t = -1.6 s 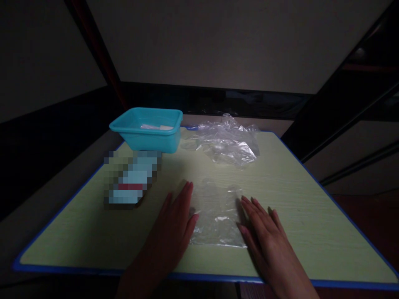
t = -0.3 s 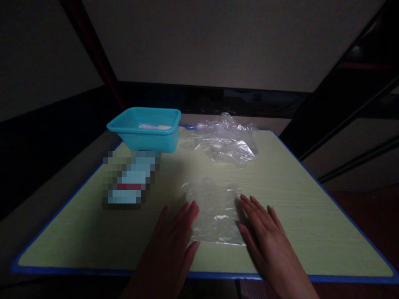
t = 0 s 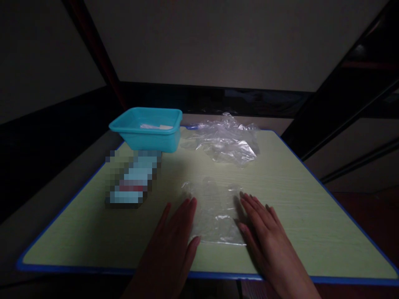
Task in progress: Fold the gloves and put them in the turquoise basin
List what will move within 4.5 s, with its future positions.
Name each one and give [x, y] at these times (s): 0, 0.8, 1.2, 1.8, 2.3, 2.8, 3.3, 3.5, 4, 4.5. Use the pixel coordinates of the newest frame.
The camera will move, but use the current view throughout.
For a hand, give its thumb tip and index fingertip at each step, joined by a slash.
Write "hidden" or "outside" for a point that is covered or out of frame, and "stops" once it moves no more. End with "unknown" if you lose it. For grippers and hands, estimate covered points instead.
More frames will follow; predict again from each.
left hand: [192, 232]/[199, 202] [211, 217]/[215, 195] [214, 218]/[216, 195] [233, 237]/[246, 211] [236, 248]/[244, 215] [238, 250]/[241, 214] [237, 249]/[244, 215] [238, 247]/[243, 214] [240, 250]/[247, 216] [240, 252]/[246, 220]
right hand: [241, 220]/[237, 200] [219, 220]/[215, 197] [226, 219]/[225, 194] [268, 237]/[243, 220] [269, 244]/[243, 235] [265, 240]/[242, 228] [260, 241]/[238, 228] [259, 241]/[238, 229] [262, 241]/[240, 232] [261, 248]/[240, 240]

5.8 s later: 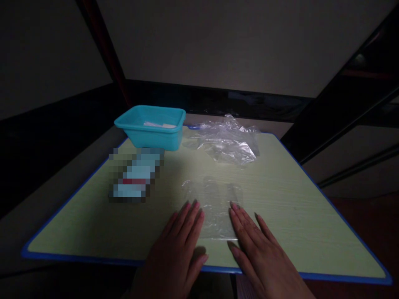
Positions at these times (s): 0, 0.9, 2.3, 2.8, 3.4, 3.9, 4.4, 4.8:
clear plastic glove: [215, 210] [214, 209] hidden [219, 256] [214, 235] [213, 231] stops
left hand: [200, 248]/[209, 215] [193, 236]/[203, 218] unknown
right hand: [234, 246]/[229, 211] [246, 235]/[229, 234] unknown

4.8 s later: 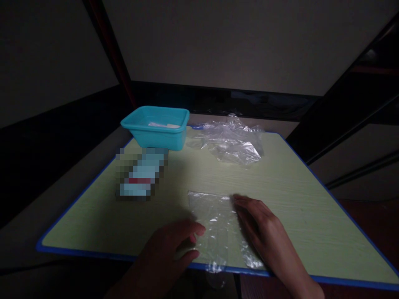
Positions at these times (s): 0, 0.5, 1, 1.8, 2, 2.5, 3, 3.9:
clear plastic glove: [216, 230] [217, 230] [217, 221] [211, 219] [210, 220] [207, 218] [203, 210] [210, 210]
left hand: [189, 243]/[202, 231] [190, 210]/[194, 184] [191, 200]/[197, 179] [190, 191]/[201, 176] [189, 192]/[202, 176] [197, 196]/[213, 177] [216, 251]/[223, 243] [247, 263]/[248, 244]
right hand: [243, 214]/[232, 203] [258, 216]/[241, 198] [257, 215]/[236, 202] [257, 220]/[236, 208] [254, 231]/[232, 216] [258, 238]/[233, 223] [257, 233]/[232, 217] [259, 245]/[238, 220]

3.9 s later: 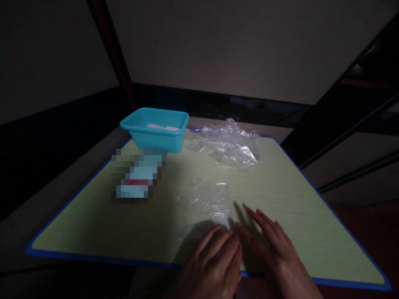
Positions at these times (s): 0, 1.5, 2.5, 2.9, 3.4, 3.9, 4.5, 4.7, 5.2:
left hand: [243, 265]/[244, 246] [241, 262]/[243, 253] [239, 262]/[242, 254] [242, 267]/[244, 255] [195, 242]/[207, 232] [192, 237]/[203, 230] [206, 246]/[208, 232] [204, 240]/[208, 233] [201, 231]/[207, 239]
right hand: [255, 247]/[235, 222] [249, 216]/[229, 193] [243, 202]/[228, 184] [251, 221]/[233, 209] [243, 252]/[231, 252] [246, 246]/[233, 253] [260, 242]/[237, 245] [255, 241]/[238, 245] [237, 241]/[230, 234]

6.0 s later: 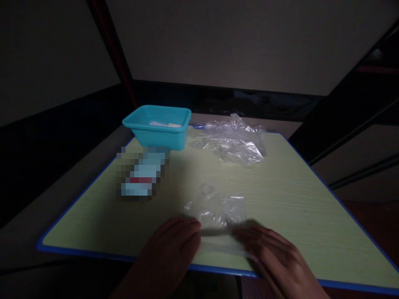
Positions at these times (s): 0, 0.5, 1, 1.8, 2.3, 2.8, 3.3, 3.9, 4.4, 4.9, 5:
left hand: [195, 239]/[202, 242] [194, 230]/[200, 245] [199, 213]/[198, 225] [189, 225]/[192, 199] [178, 230]/[187, 206] [184, 231]/[184, 230] [182, 230]/[183, 231] [183, 227]/[184, 233] [185, 225]/[187, 218] [186, 226]/[190, 210] [186, 226]/[190, 208]
right hand: [258, 250]/[237, 248] [260, 247]/[248, 254] [247, 214]/[246, 229] [247, 213]/[244, 206] [248, 213]/[246, 205] [249, 213]/[246, 205] [250, 214]/[247, 206] [250, 214]/[247, 205] [250, 214]/[247, 204] [249, 213]/[243, 205] [248, 212]/[243, 205]

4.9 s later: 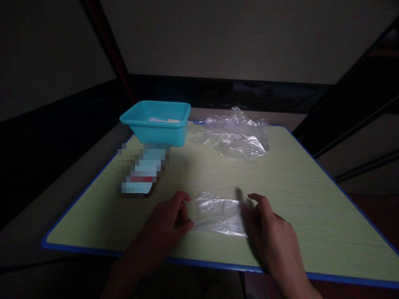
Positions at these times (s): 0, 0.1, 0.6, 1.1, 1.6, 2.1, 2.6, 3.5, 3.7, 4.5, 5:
left hand: [188, 222]/[192, 207] [187, 222]/[191, 205] [180, 218]/[184, 199] [227, 225]/[236, 203] [234, 226]/[235, 200] [232, 227]/[234, 199] [217, 224]/[221, 196] [207, 220]/[206, 192] [207, 220]/[205, 192] [208, 219]/[199, 189] [209, 220]/[201, 189]
right hand: [251, 209]/[245, 200] [251, 208]/[246, 201] [254, 209]/[250, 204] [237, 225]/[229, 200] [232, 226]/[228, 199] [232, 226]/[229, 198] [232, 226]/[234, 197] [235, 226]/[241, 197] [235, 227]/[243, 197] [237, 230]/[246, 198] [249, 255]/[242, 220]

